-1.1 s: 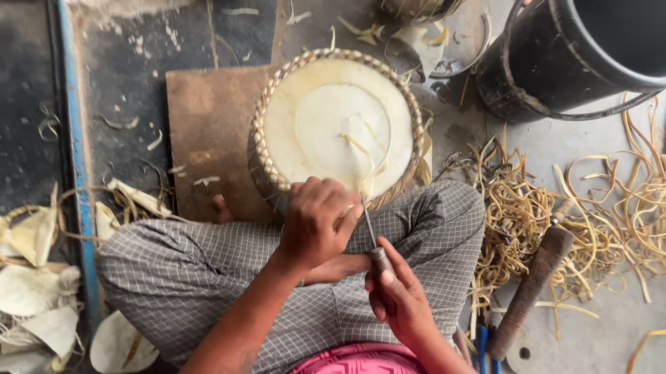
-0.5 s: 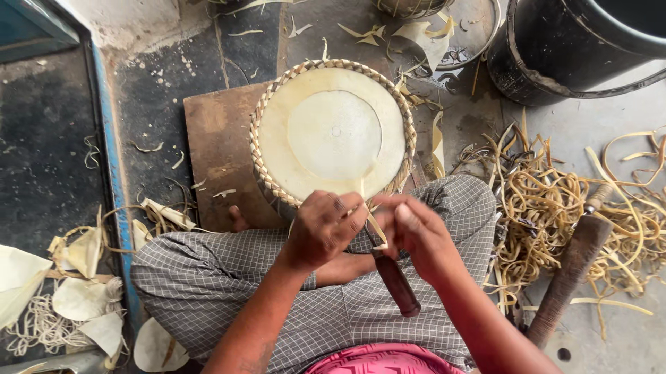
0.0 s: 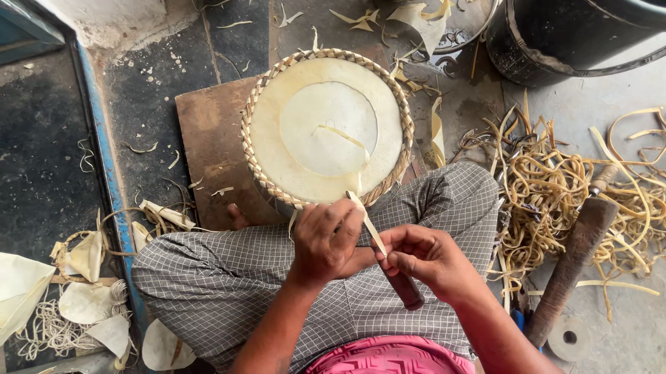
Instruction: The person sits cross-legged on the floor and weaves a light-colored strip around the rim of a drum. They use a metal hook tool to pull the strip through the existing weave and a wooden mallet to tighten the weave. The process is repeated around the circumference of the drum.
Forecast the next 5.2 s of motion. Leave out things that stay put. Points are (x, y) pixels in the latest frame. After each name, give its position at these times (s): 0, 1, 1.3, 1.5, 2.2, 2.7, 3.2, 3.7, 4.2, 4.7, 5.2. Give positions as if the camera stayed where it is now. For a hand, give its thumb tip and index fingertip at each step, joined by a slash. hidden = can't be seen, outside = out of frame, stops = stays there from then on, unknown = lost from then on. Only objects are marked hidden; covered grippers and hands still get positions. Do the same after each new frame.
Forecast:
wooden-handled metal hook tool: (392, 270) (381, 250) (376, 250) (375, 250) (382, 285) (386, 311) (386, 311) (393, 306) (434, 200) (382, 176) (367, 180)
light-colored hide strip: (362, 213) (352, 179) (351, 179) (349, 179) (352, 190) (354, 217) (356, 219) (348, 209) (352, 229) stops
drum with braided rim: (328, 129) (328, 129) (328, 129) (328, 129) (332, 131) (332, 133) (333, 131) (340, 132) (327, 144) (321, 137) (322, 139)
left hand: (387, 247)/(358, 212) (342, 190)/(331, 195) (345, 192)/(334, 196) (350, 192)/(338, 196) (346, 209)/(346, 204) (345, 213)/(343, 200) (352, 223)/(346, 213) (352, 207)/(338, 199) (358, 234)/(341, 222) (366, 234)/(343, 220) (357, 229)/(343, 220)
right hand: (389, 258)/(379, 246) (369, 272)/(371, 228) (366, 272)/(374, 228) (366, 274)/(373, 232) (413, 338)/(398, 314) (415, 253)/(413, 253) (379, 232)/(375, 249) (427, 329)/(416, 298) (503, 212)/(502, 185) (463, 193)/(481, 162) (447, 209)/(466, 183)

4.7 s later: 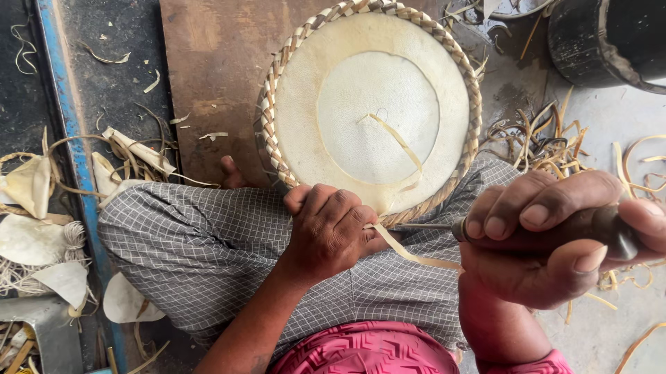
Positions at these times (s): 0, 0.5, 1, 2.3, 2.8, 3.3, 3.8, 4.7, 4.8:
wooden-handled metal hook tool: (505, 233) (502, 251) (472, 285) (402, 276) (419, 279) stops
light-colored hide strip: (380, 228) (380, 228) (380, 226) (386, 218) (435, 235) (429, 246) (435, 240) (375, 214) (376, 212)
drum with braided rim: (370, 112) (371, 115) (369, 109) (368, 107) (381, 119) (375, 117) (381, 125) stops
left hand: (393, 240)/(370, 220) (383, 231)/(370, 220) (372, 222)/(372, 216) (380, 226)/(371, 212) (431, 245)/(445, 214) (423, 234)/(437, 212) (433, 258)/(421, 230) (363, 196)/(340, 207) (365, 201)/(346, 206)
right hand: (593, 263)/(623, 219) (574, 289)/(603, 251) (484, 321)/(464, 261) (416, 275)/(384, 240) (469, 211)/(428, 227) (430, 247)/(417, 263) (460, 267)/(447, 254) (444, 269)/(442, 225) (439, 268)/(447, 224)

